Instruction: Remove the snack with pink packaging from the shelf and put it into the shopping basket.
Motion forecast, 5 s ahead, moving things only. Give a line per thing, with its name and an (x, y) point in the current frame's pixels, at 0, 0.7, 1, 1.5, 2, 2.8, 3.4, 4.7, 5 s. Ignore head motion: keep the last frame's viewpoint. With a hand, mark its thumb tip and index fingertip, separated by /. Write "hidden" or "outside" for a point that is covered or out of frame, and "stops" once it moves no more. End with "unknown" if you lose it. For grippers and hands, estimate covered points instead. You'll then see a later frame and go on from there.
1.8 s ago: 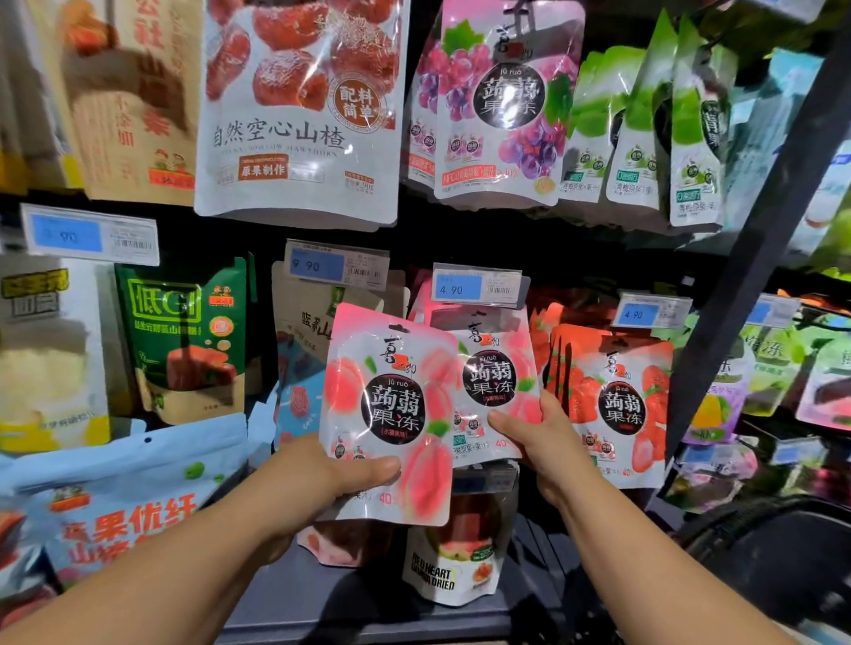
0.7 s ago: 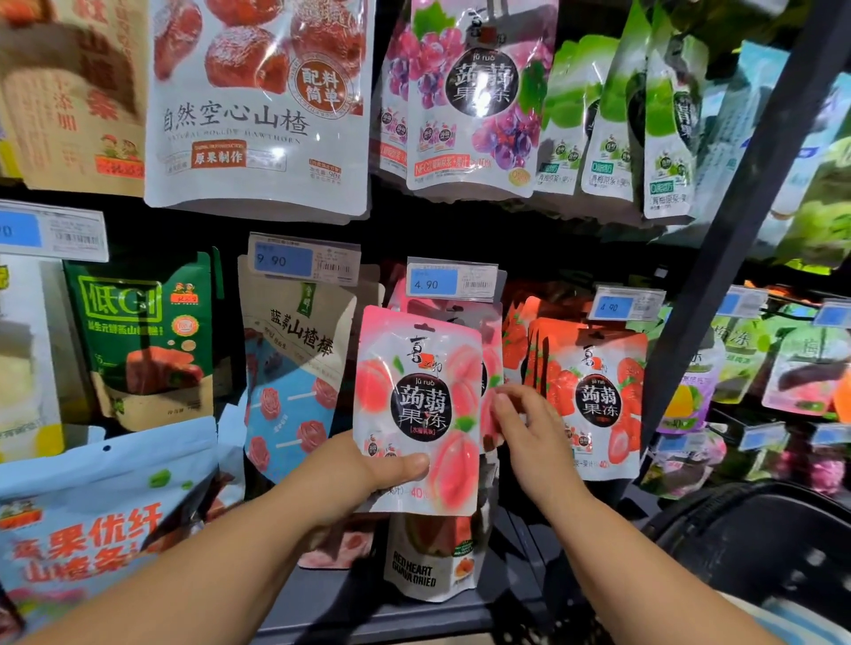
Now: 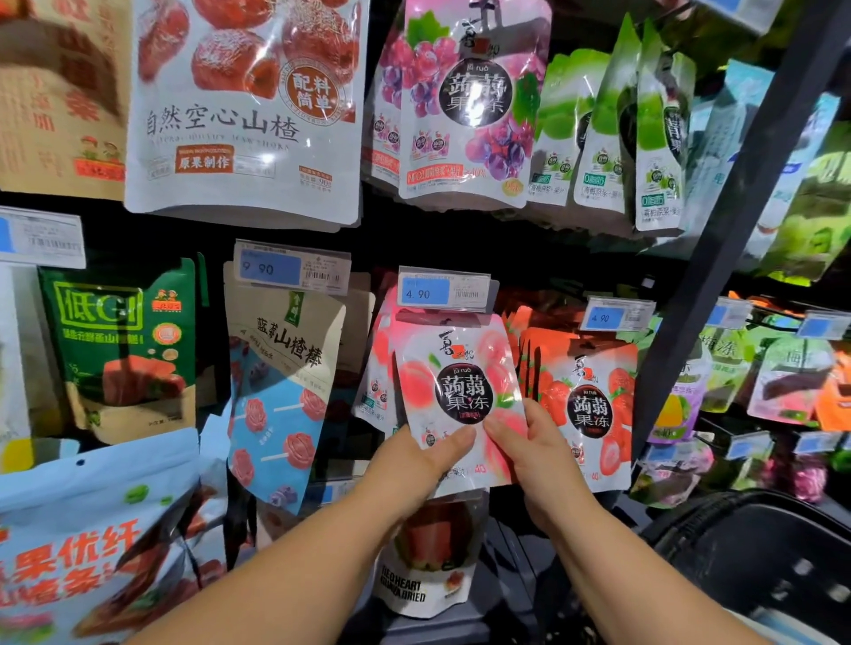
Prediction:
pink peach jelly pouch: (460, 402) (446, 382) (443, 373) (437, 363) (435, 353) (480, 372) (774, 543) stops
left hand: (473, 429)/(461, 431) (451, 412)/(414, 352) (451, 405)/(419, 355) (436, 392)/(410, 363) (430, 378)/(411, 355) (463, 413)/(440, 379) (737, 579)/(724, 568) (760, 637)/(743, 627) (765, 638)/(744, 629)
right hand: (480, 415)/(485, 403) (468, 406)/(489, 380) (465, 402)/(492, 357) (459, 387)/(479, 350) (459, 378)/(475, 347) (506, 405)/(503, 371) (776, 574)/(756, 564) outside outside

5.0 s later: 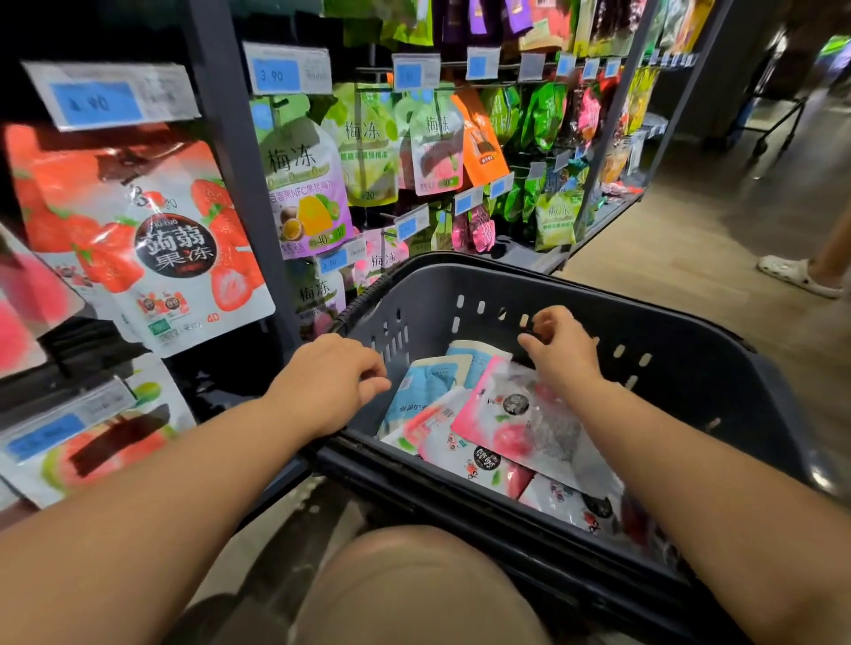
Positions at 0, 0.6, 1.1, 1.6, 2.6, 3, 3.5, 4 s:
pink peach jelly pouch: (525, 423) (499, 403) (504, 329) (445, 332) (449, 342) (438, 329) (436, 325) (433, 322)
pink grape jelly pouch: (585, 508) (585, 508) (585, 508) (585, 508) (668, 499) (577, 395) (527, 414) (516, 406)
left hand: (390, 376)/(383, 377) (388, 374)/(383, 376) (411, 382)/(388, 374) (446, 386)/(450, 360) (451, 400)/(454, 369) (441, 380)/(445, 359) (445, 376)/(442, 355) (442, 372)/(441, 350)
right hand: (518, 332)/(530, 327) (507, 449)/(502, 402) (509, 318)/(506, 304) (478, 313)/(468, 315) (647, 468)/(648, 463) (601, 356)/(616, 369) (528, 400)/(540, 379) (520, 444)/(513, 388)

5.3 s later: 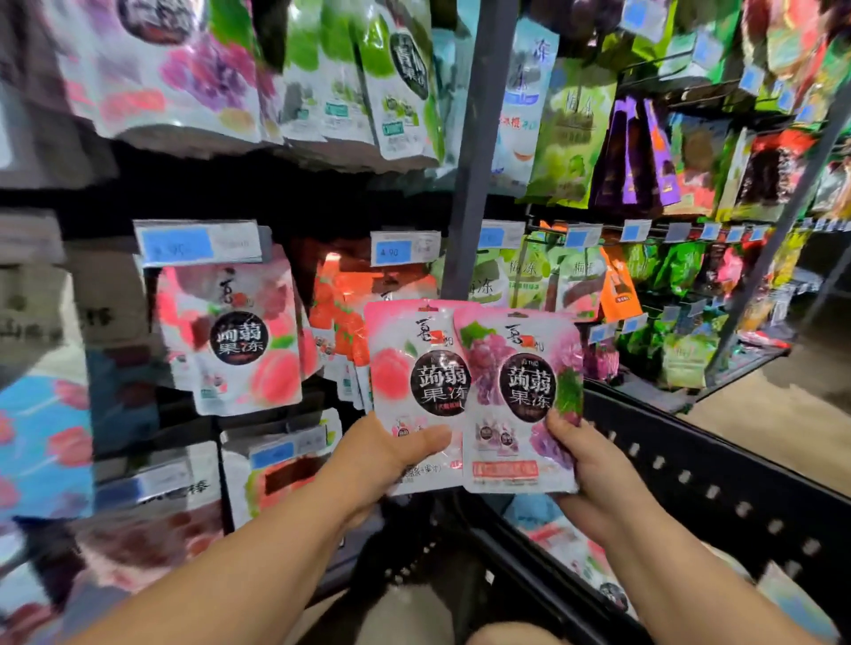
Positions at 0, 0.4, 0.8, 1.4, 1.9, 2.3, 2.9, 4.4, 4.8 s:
pink peach jelly pouch: (423, 394) (333, 396) (259, 386) (250, 366) (248, 360) (239, 356) (213, 335) (238, 321) (238, 321)
pink grape jelly pouch: (521, 399) (392, 405) (323, 402) (308, 383) (300, 373) (284, 372) (275, 363) outside outside
left hand: (450, 435)/(444, 419) (359, 428)/(347, 439) (263, 416)/(239, 426) (247, 383)/(242, 377) (250, 374)/(248, 364) (227, 361)/(194, 395) (200, 340)/(230, 367) outside outside
right hand: (535, 406)/(508, 405) (418, 409)/(401, 412) (349, 407)/(350, 422) (335, 386)/(343, 413) (344, 378)/(341, 400) (318, 386)/(317, 403) (312, 379)/(297, 374) (181, 24)/outside outside

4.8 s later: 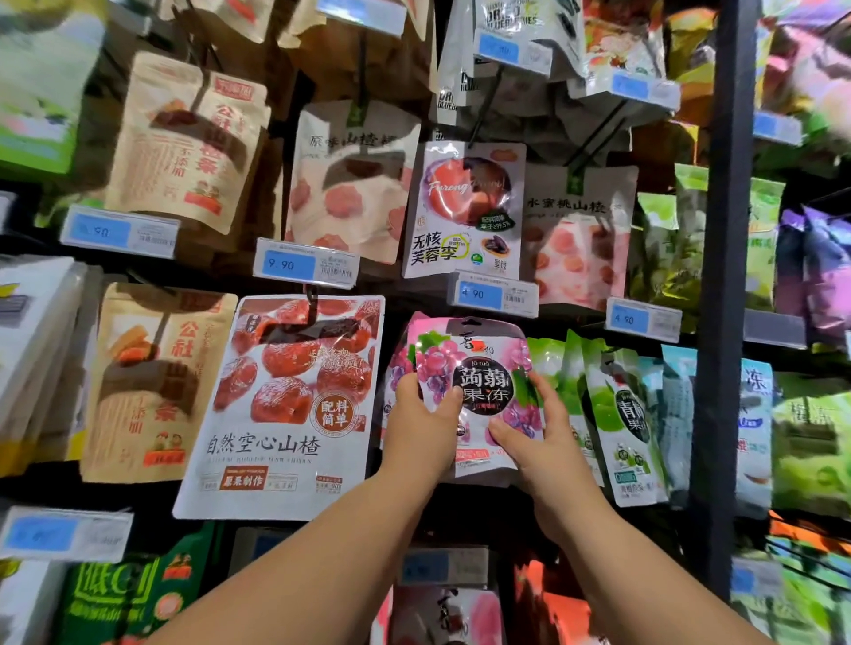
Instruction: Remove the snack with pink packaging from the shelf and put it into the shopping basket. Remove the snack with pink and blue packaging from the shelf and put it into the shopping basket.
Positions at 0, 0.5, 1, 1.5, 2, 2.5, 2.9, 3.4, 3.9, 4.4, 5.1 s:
pink grape jelly pouch: (476, 394) (466, 396) (458, 397) (447, 394) (448, 398) (455, 395) (456, 393) (455, 400) hidden hidden hidden
left hand: (454, 383)/(420, 370) (465, 385)/(440, 347) (461, 392)/(438, 358) (444, 392)/(422, 361) (437, 380)/(383, 368) (449, 399)/(392, 375) (463, 446)/(411, 402) outside outside outside outside
right hand: (482, 423)/(522, 363) (480, 409)/(513, 367) (493, 405)/(504, 377) (475, 411)/(485, 388) (479, 396)/(503, 384) (489, 404)/(500, 396) (494, 434)/(516, 406) outside outside outside outside

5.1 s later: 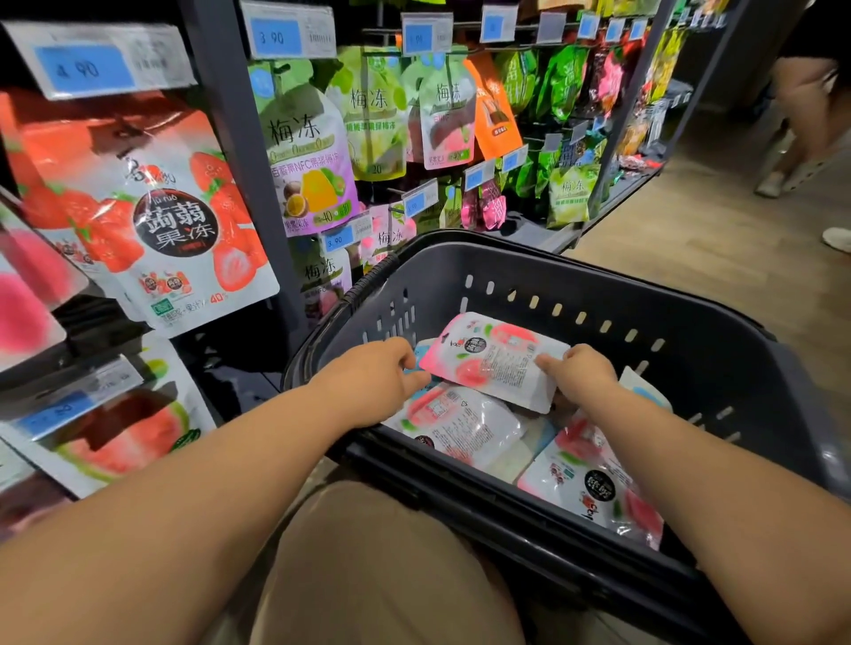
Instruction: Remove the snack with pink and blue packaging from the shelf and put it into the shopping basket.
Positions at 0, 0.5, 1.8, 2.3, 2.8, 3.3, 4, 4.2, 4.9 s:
pink peach jelly pouch: (495, 359) (483, 359) (428, 297) (373, 262) (343, 268) (346, 269) stops
pink peach jelly pouch with green label: (455, 426) (455, 426) (455, 426) (455, 426) (445, 421) (433, 423) (477, 367) (475, 369) (533, 334)
left hand: (428, 373)/(410, 372) (426, 370)/(410, 370) (425, 319)/(420, 309) (395, 307)/(375, 292) (369, 303)/(343, 290) (370, 308)/(348, 294) (375, 309)/(352, 289) stops
right hand: (539, 354)/(568, 361) (482, 415)/(507, 349) (455, 313)/(443, 307) (461, 352)/(454, 357) (472, 471)/(448, 394) (460, 461)/(465, 393) (477, 402)/(493, 362) (474, 421)/(496, 360) (528, 344)/(531, 340)

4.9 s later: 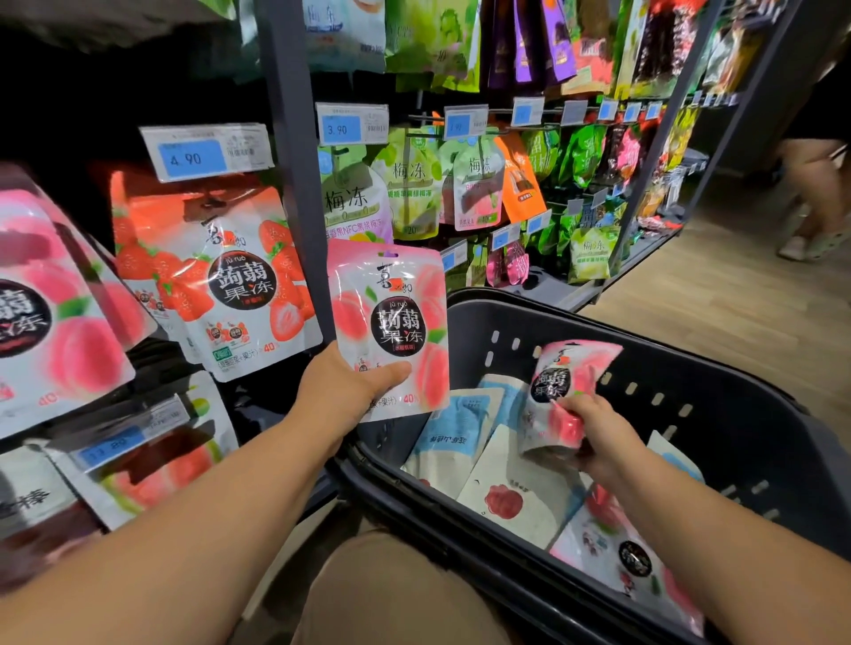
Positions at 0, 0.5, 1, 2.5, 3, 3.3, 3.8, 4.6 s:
pink peach jelly pouch: (391, 330) (374, 326) (193, 312) outside outside outside outside outside
pink peach jelly pouch with green label: (561, 394) (505, 323) (308, 322) outside outside outside hidden hidden
left hand: (410, 367)/(393, 348) (400, 362)/(378, 335) (259, 360)/(240, 345) outside outside outside outside outside
right hand: (555, 402)/(557, 398) (535, 359)/(493, 325) (331, 376)/(345, 330) outside/(29, 316) outside/(64, 315) (33, 342)/(94, 314) outside outside/(38, 254)

